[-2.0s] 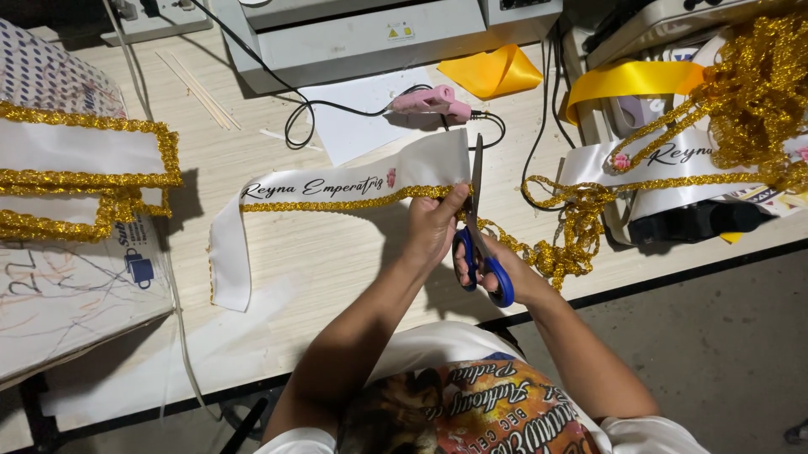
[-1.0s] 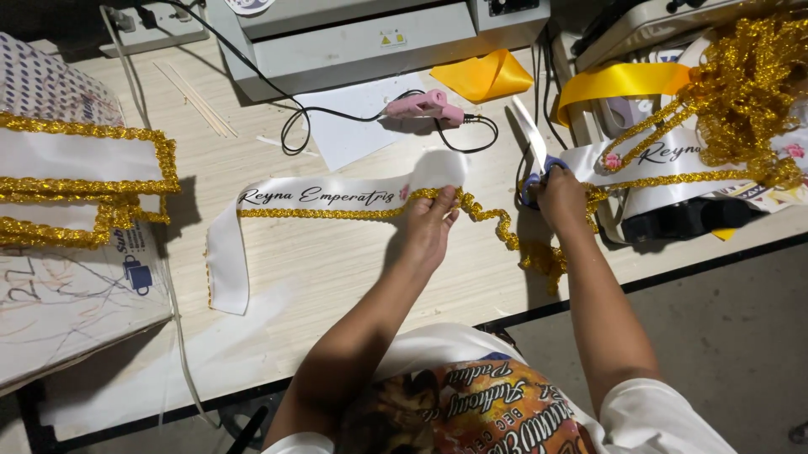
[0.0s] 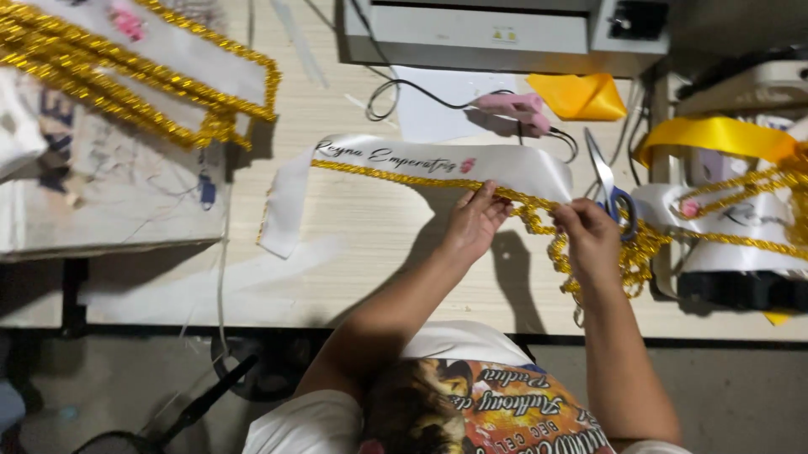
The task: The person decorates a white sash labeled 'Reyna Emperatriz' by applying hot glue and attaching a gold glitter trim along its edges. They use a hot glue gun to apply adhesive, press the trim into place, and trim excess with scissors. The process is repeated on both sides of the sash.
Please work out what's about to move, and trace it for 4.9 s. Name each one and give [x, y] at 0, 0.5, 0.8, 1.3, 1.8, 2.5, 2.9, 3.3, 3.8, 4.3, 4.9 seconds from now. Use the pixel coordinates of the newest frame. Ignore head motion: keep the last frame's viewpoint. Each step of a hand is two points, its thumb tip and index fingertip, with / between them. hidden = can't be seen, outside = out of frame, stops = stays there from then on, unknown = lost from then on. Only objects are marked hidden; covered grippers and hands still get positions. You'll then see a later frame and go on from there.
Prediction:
white 'Reyna Emperatriz' sash: [391, 160] [416, 161] [441, 162] [454, 177] [456, 217] [488, 166] [591, 135] [520, 180] [505, 188] [512, 176] [512, 176]
long strand of gold glitter trim: [571, 259] [571, 259] [571, 259] [571, 259] [571, 259] [571, 259] [571, 259] [571, 259] [610, 268] [580, 276] [523, 259]
left hand: [489, 185]/[495, 186] [371, 164]/[375, 164] [327, 166]/[329, 162] [333, 165]/[335, 167] [403, 161]/[402, 153] [481, 176]/[481, 162] [387, 184]/[393, 173] [348, 178]/[348, 173] [343, 149]/[344, 139] [440, 210]/[442, 205] [381, 169]/[383, 170]
right hand: [562, 209]/[561, 211] [632, 216]/[629, 214] [676, 215]/[671, 219] [672, 230]/[664, 237] [615, 214]/[622, 216] [529, 80]/[545, 76] outside [655, 152]/[661, 156] [495, 225]/[499, 217] [450, 208]/[452, 210] [478, 215]/[472, 216]

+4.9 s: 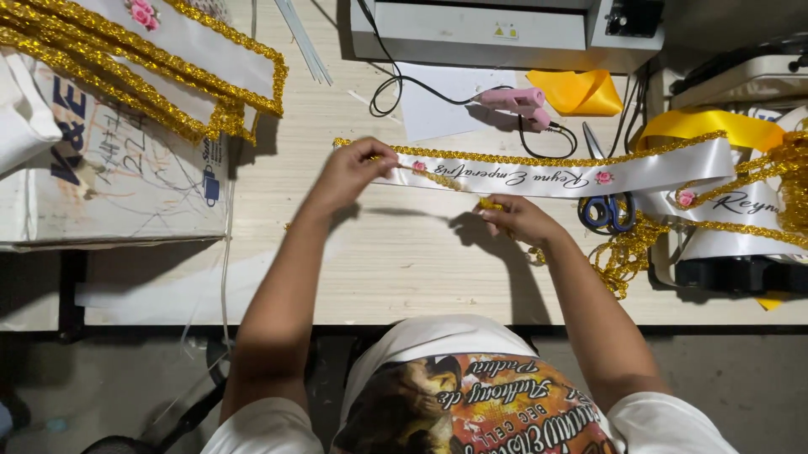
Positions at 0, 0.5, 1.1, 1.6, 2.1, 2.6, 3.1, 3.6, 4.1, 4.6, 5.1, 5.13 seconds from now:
long strand of gold glitter trim: [538, 251] [584, 265] [515, 209] [529, 237] [561, 259] [590, 258] [551, 257] [515, 200] stops
pink hot glue gun: [518, 103] [518, 103] [518, 103] [518, 103] [518, 103] [518, 103] [518, 103] [518, 103] [494, 88] [480, 57] [377, 112] [372, 117]
left hand: [395, 163]/[396, 165] [427, 150]/[434, 145] [319, 118]/[325, 116] [316, 128]/[319, 120] [424, 162]/[434, 127] [399, 194]/[422, 191] [364, 202]/[370, 193] [378, 209]/[373, 207] [379, 215]/[376, 212] [387, 211]/[383, 204] [371, 212]/[373, 208] [370, 212]/[372, 207]
right hand: [484, 214]/[477, 215] [458, 187]/[450, 183] [511, 204]/[505, 204] [570, 248]/[572, 246] [443, 212]/[443, 164] [472, 193]/[470, 196] [495, 212]/[493, 216] [537, 146]/[553, 134] [525, 110]/[526, 94] [510, 80]/[521, 55] [425, 135]/[423, 116] [420, 137]/[418, 119]

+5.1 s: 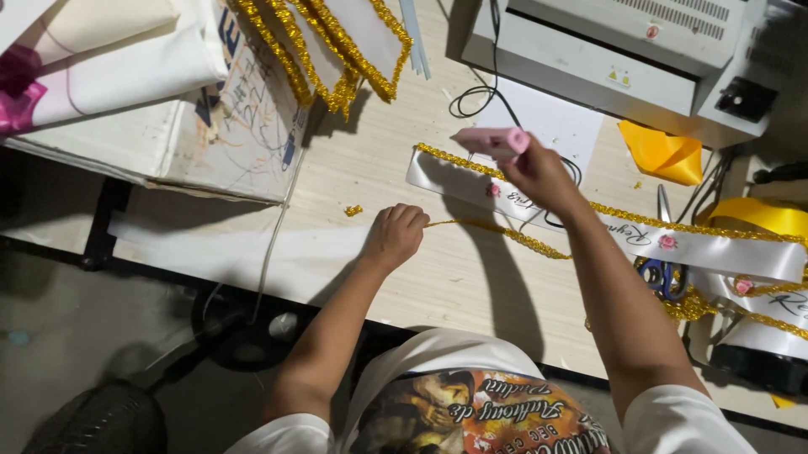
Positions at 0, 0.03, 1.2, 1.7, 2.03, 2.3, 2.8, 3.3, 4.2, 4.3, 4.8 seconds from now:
pink hot glue gun: [497, 143] [492, 146] [453, 166] [444, 162] [442, 161] [441, 161] [454, 166] [472, 170] [504, 182] [507, 183] [516, 191]
left hand: [421, 225]/[425, 221] [420, 225]/[424, 220] [414, 164]/[390, 149] [411, 162]/[392, 146] [413, 161]/[392, 145] [414, 162]/[391, 147] [412, 163]/[390, 149] [411, 164]/[388, 151] [409, 162]/[385, 147] stops
right hand: [503, 168]/[505, 148] [498, 169]/[500, 150] [457, 177]/[458, 171] [452, 176]/[455, 168] [449, 176]/[453, 169] [449, 176]/[453, 168] [459, 179]/[464, 172] [475, 184]/[479, 179] [507, 195]/[515, 193] [510, 198]/[518, 197] [518, 206]/[523, 203]

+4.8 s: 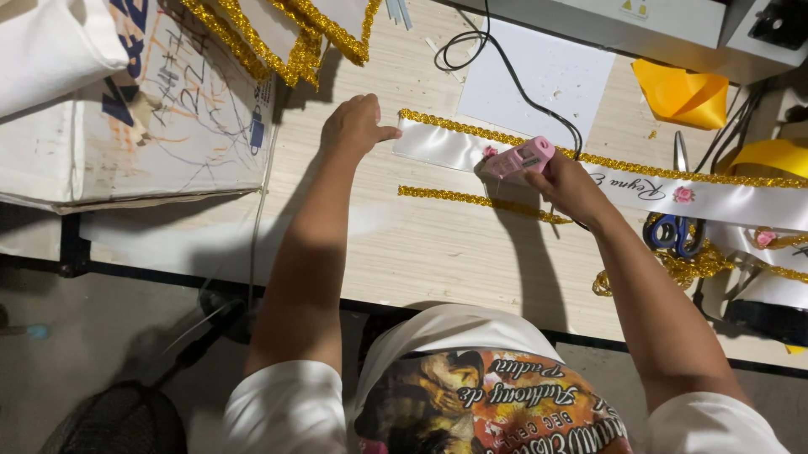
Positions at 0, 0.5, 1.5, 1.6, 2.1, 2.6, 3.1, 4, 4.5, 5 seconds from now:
long strand of gold glitter trim: [559, 219] [559, 219] [626, 205] [646, 203] [615, 206] [603, 202] [595, 200] [593, 206] stops
pink hot glue gun: [523, 159] [545, 182] [635, 100] stops
left hand: [399, 137]/[371, 121] [396, 137]/[369, 123] [415, 191]/[410, 181] [422, 196]/[417, 180] [401, 195]/[398, 189] [393, 158]/[386, 146] [394, 152]/[388, 139] [431, 183]/[429, 156] stops
right hand: [526, 175]/[532, 170] [549, 202]/[551, 198] [607, 172]/[624, 163] [528, 199]/[523, 192] [444, 200]/[443, 194] [488, 176]/[490, 175] [487, 168]/[490, 167] [485, 167]/[492, 166] [484, 170]/[492, 172] [493, 168]/[497, 165]

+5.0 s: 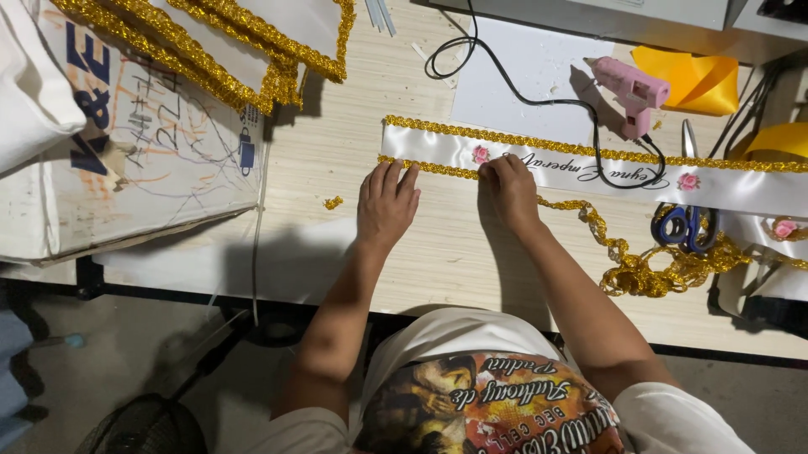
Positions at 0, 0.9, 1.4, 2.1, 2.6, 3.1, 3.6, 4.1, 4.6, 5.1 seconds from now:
right hand: [484, 170]/[488, 167] [487, 183]/[481, 172] [486, 196]/[469, 170] [437, 200]/[432, 176] [449, 196]/[438, 170] [432, 203]/[425, 178] [465, 209]/[462, 187] [450, 210]/[461, 181] stops

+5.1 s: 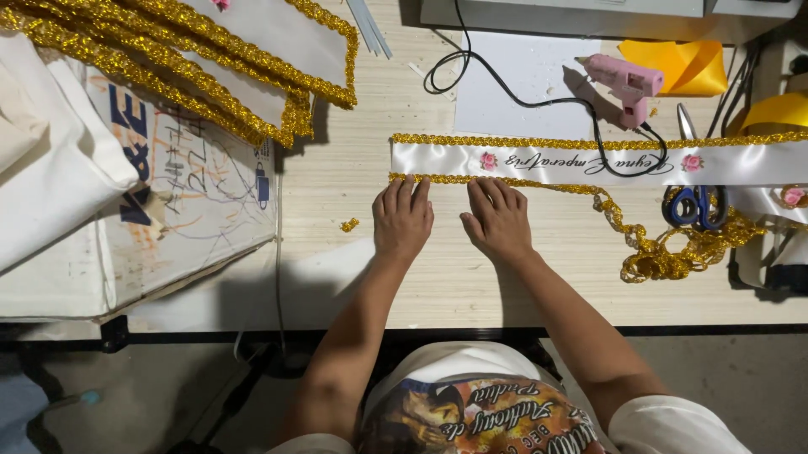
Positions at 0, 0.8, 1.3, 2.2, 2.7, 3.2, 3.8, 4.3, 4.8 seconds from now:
white 'Reyna Emperatriz' sash: [590, 161] [590, 161] [590, 161] [590, 161] [590, 161] [590, 161] [594, 163] [573, 157] [572, 158]
left hand: [428, 202]/[425, 178] [427, 201]/[425, 177] [428, 201]/[426, 177] [441, 203]/[439, 176] [440, 203]/[438, 175] [437, 203]/[437, 174] [427, 193]/[431, 173] [398, 165]/[400, 154] [370, 152]/[365, 142]
right hand: [464, 215]/[474, 182] [460, 211]/[468, 178] [461, 209]/[466, 179] [457, 215]/[466, 180] [465, 210]/[477, 178] [470, 206]/[476, 180] [527, 185]/[530, 172] [530, 181]/[534, 176] [528, 176]/[532, 175]

